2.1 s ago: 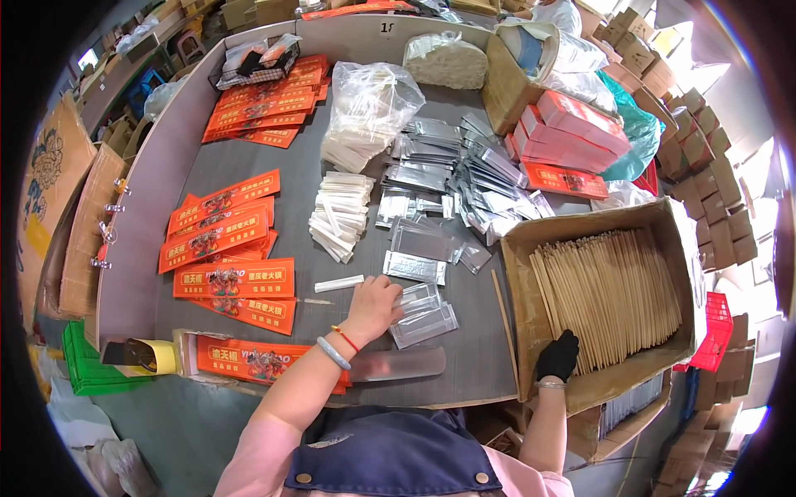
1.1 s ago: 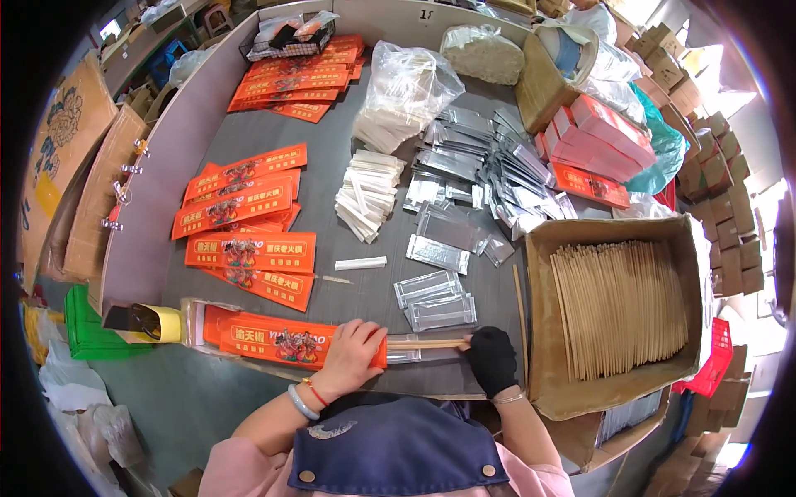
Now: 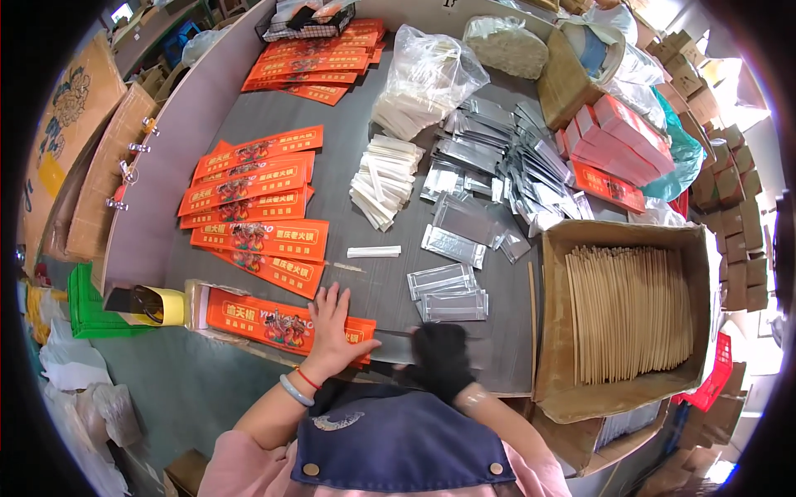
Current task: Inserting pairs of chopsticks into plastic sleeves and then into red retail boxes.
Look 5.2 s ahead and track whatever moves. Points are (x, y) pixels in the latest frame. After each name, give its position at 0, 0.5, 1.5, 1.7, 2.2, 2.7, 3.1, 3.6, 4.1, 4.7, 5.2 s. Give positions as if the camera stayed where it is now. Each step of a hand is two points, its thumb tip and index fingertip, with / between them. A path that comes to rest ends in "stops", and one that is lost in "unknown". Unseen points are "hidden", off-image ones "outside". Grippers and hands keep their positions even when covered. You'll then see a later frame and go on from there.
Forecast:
translucent insertion guide strip: (404, 348) (424, 347) (424, 347) (424, 347) (451, 336) (438, 337) (421, 346) (428, 345) stops
red printed sleeve: (289, 327) (287, 326) (288, 328) (300, 330) (305, 326) (245, 217) stops
pair of wooden chopsticks: hidden hidden (449, 328) (435, 352) hidden hidden hidden hidden hidden hidden hidden
pair of wooden chopsticks: hidden hidden hidden hidden hidden hidden hidden hidden (554, 298) (608, 306) (469, 298)
silver plastic packet: (440, 280) (440, 280) (414, 346) (411, 347) hidden hidden hidden hidden hidden hidden hidden
silver plastic packet: (455, 306) (455, 306) (455, 306) (455, 306) (455, 306) (455, 306) (455, 306) (455, 306) (455, 306) (461, 306) (429, 334)
white wrapped toothpick: (374, 255) (381, 249) (410, 344) hidden hidden hidden hidden hidden hidden hidden hidden
left hand: (375, 342)/(347, 292) (371, 256)/(367, 256) (390, 356)/(391, 331) (384, 365)/(390, 328) (394, 351)/(411, 323) (370, 334)/(347, 288) (377, 342)/(350, 294) (371, 262)/(368, 261) (424, 297)/(421, 289) (440, 312)/(445, 297) (416, 335)/(408, 327)
right hand: (399, 367)/(411, 332) (570, 338)/(582, 335) (495, 352)/(492, 337) (447, 358)/(443, 344) (412, 353)/(428, 328) (448, 361)/(467, 329) (399, 365)/(410, 331) (574, 338)/(585, 336) (563, 339)/(568, 338) (577, 330)/(575, 327) (503, 337)/(501, 319)

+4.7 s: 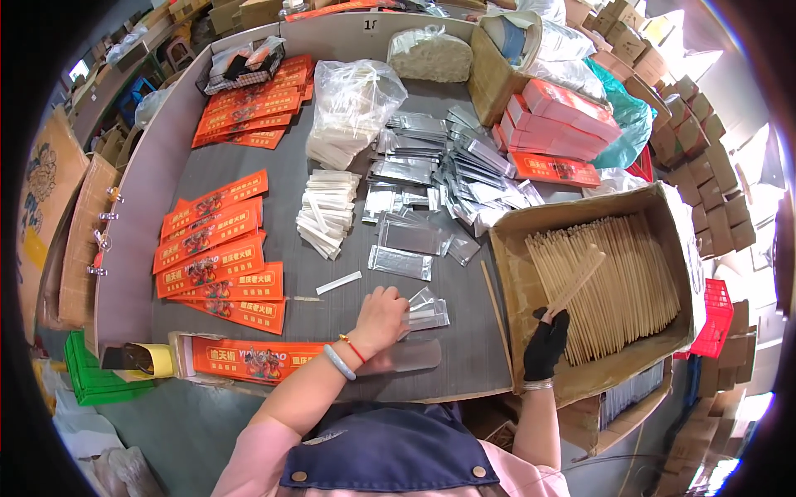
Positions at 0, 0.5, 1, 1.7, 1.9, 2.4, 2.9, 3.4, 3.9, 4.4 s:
translucent insertion guide strip: (400, 357) (400, 357) (400, 357) (426, 343) (401, 357) (398, 358) stops
red printed sleeve: (266, 360) (266, 360) (268, 362) (286, 360) (272, 359) (200, 282) stops
red printed sleeve: hidden hidden hidden hidden hidden (268, 363) (267, 362) (267, 362) (268, 362) (285, 365)
pair of wooden chopsticks: (573, 285) (428, 306) (415, 327) hidden hidden hidden hidden hidden hidden hidden
pair of wooden chopsticks: hidden hidden hidden hidden hidden hidden hidden hidden (533, 283) (398, 357)
silver plastic packet: (422, 316) (394, 348) (390, 357) hidden hidden hidden hidden hidden hidden hidden
silver plastic packet: hidden hidden (379, 314) (379, 314) (379, 314) (379, 314) (379, 314) (390, 313) (393, 361) (384, 362)
white wrapped toothpick: (338, 282) (338, 282) (338, 282) (338, 282) (338, 282) (338, 282) (338, 282) (361, 319) (385, 356) hidden
left hand: (405, 325)/(406, 309) (383, 350)/(374, 344) (376, 366)/(371, 348) (374, 370)/(380, 333) (360, 372)/(365, 355) (357, 366)/(318, 324) (347, 326)/(330, 297) (371, 314)/(365, 306) (379, 367)/(374, 352) (367, 383)/(365, 342)
right hand: (546, 315)/(543, 313) (469, 337)/(463, 320) (458, 348)/(452, 332) (377, 375)/(381, 340) (400, 376)/(409, 339) (419, 379)/(427, 343) (453, 336)/(467, 313) (552, 319)/(559, 318) (538, 319)/(542, 314) (412, 356)/(409, 347)

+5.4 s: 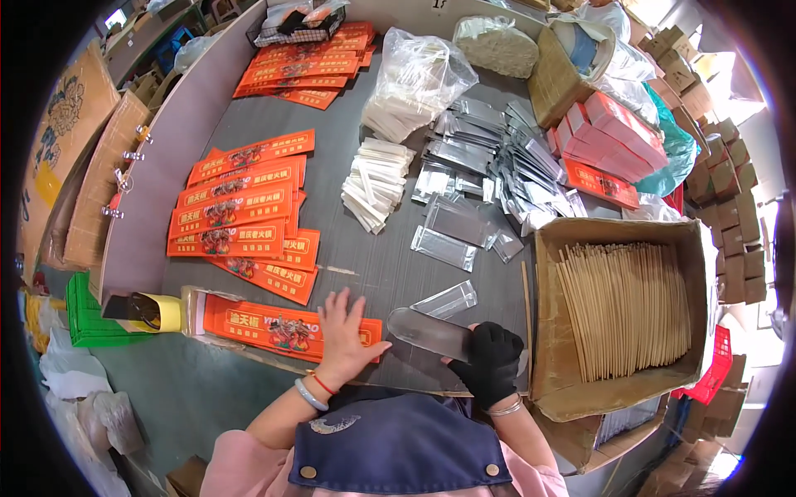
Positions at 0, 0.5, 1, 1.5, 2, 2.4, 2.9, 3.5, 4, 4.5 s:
translucent insertion guide strip: (435, 335) (399, 344) (419, 343) (419, 343) (419, 343) (419, 343) (419, 343) (419, 343) (448, 313) (416, 352)
red printed sleeve: (292, 332) (285, 325) (281, 327) (281, 327) (281, 327) (281, 327) (281, 327) (302, 332) (259, 244) (232, 207)
pair of wooden chopsticks: hidden hidden hidden hidden (633, 335) (616, 295) (464, 300) (423, 337) hidden hidden
silver plastic packet: (445, 302) (445, 302) (445, 302) (445, 302) (445, 302) (453, 301) (426, 340) (411, 342) hidden hidden
bunch of white wrapped toothpicks: hidden hidden (367, 243) (382, 253) (376, 257) stops
left hand: (383, 343)/(361, 299) (372, 344)/(346, 294) (364, 256)/(366, 244) (377, 272)/(374, 268) (367, 282)/(362, 279) (425, 307)/(421, 297) (401, 336)/(400, 326) (387, 359)/(395, 318) (325, 282)/(327, 267) (372, 345)/(341, 297)
right hand: (448, 361)/(472, 333) (393, 366)/(407, 331) (575, 324)/(600, 322) (573, 331)/(575, 336) (598, 334)/(597, 329) (576, 326)/(571, 323) (499, 342)/(498, 328) (444, 343)/(450, 330) (450, 349)/(471, 315) (433, 373)/(443, 336)

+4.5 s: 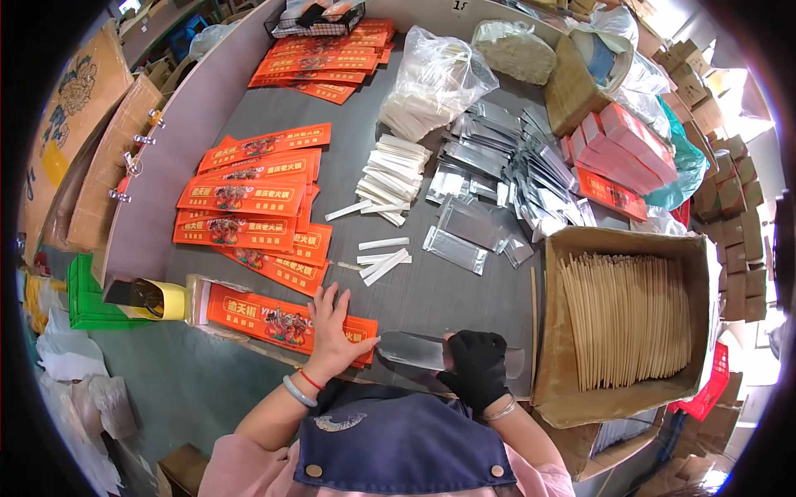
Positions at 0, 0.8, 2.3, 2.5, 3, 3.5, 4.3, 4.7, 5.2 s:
translucent insertion guide strip: (423, 352) (426, 344) (426, 344) (426, 344) (426, 344) (432, 329) (416, 349) (428, 345) (428, 345)
red printed sleeve: (290, 324) (288, 323) (288, 323) (290, 325) (308, 326) (279, 287) (237, 217) stops
pair of wooden chopsticks: hidden hidden (617, 332) (532, 276) (433, 338) hidden hidden hidden hidden
silver plastic packet: hidden hidden (438, 304) (424, 347) (422, 342) hidden hidden hidden hidden
bunch of silver plastic packets: (464, 236) (463, 230) (455, 275) (455, 275) (455, 275) (455, 275) (455, 275) (455, 275) (465, 276)
left hand: (377, 343)/(348, 293) (357, 260)/(354, 235) (419, 315)/(416, 309) (401, 349)/(405, 327) (392, 362)/(401, 321) (369, 323)/(373, 316) (383, 343)/(358, 295) (360, 288)/(356, 286) (420, 287)/(420, 272)
right hand: (438, 374)/(450, 337) (447, 262)/(466, 232) (591, 334)/(588, 332) (545, 333)/(546, 325) (460, 348)/(463, 337) (445, 357)/(465, 322) (407, 368)/(420, 334) (571, 338)/(586, 336) (573, 347)/(581, 341)

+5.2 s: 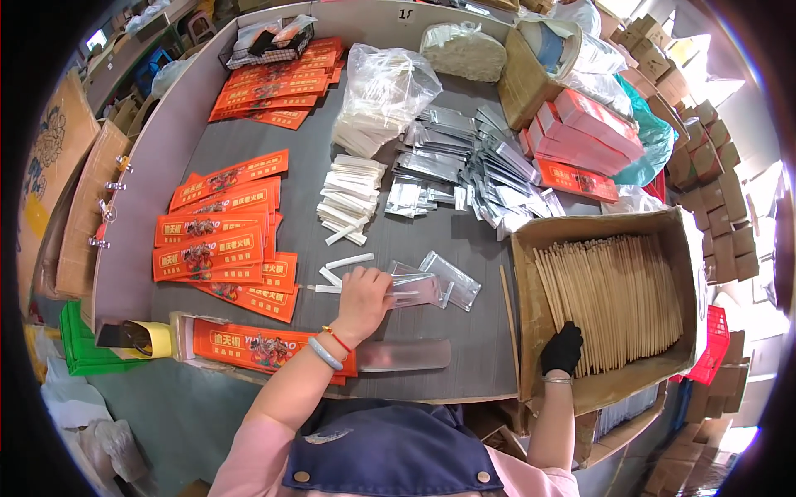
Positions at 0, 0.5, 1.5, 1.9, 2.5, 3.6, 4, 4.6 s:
translucent insertion guide strip: (404, 355) (404, 355) (436, 311) (415, 349) (409, 353) (409, 353) (409, 353) (432, 320)
red printed sleeve: (272, 348) (271, 351) (239, 249) (207, 266) (207, 266) (207, 266) (207, 266) hidden
red printed sleeve: hidden hidden (305, 349) (282, 352) (207, 303) stops
red printed sleeve: hidden hidden hidden hidden (273, 351) (276, 352) (287, 350) (242, 266)
pair of wooden chopsticks: hidden hidden hidden hidden hidden (437, 335) (411, 347) hidden
silver plastic packet: (413, 290) (402, 358) hidden hidden hidden hidden hidden hidden
silver plastic packet: hidden (405, 292) (405, 292) (405, 292) (405, 292) (409, 356) (401, 351) hidden
left hand: (390, 300)/(388, 286) (368, 371)/(365, 341) (323, 305)/(316, 281) (365, 357)/(336, 313) (344, 314)/(333, 286) (387, 360)/(383, 338) (373, 372)/(374, 334) (325, 306)/(324, 290)
right hand: (557, 337)/(564, 330) (468, 361)/(462, 348) (442, 349)/(465, 317) (433, 371)/(448, 337) (462, 340)/(477, 315) (486, 351)/(481, 338) (445, 349)/(446, 345) (437, 355)/(461, 322)

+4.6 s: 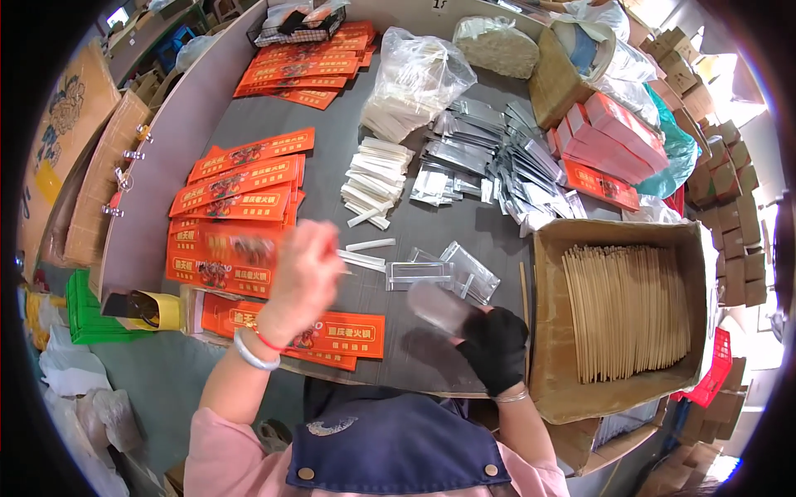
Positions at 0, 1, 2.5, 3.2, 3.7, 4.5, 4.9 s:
translucent insertion guide strip: (445, 311) (419, 345) (419, 345) (419, 345) (419, 345) (449, 306) (431, 343)
red printed sleeve: (255, 244) (222, 259) stops
red printed sleeve: (303, 331) (303, 331) (303, 331) (303, 331) (305, 338) (249, 231) (248, 219)
red printed sleeve: hidden hidden hidden hidden hidden (316, 334) (292, 337)
pair of wooden chopsticks: hidden hidden (570, 278) (514, 286) (422, 345) hidden hidden
silver plastic packet: (419, 275) (419, 275) (420, 273) (425, 280) (410, 348) hidden hidden
left hand: (338, 289)/(338, 272) (362, 284)/(355, 261) (398, 286)/(403, 264) (401, 302)/(401, 289) (386, 367)/(390, 326) (352, 292)/(345, 267) (379, 348)/(357, 301)
right hand: (448, 347)/(474, 315) (494, 327)/(514, 308) (553, 315)/(550, 310) (525, 324)/(523, 318) (449, 350)/(445, 339) (455, 343)/(477, 312) (445, 368)/(461, 334)

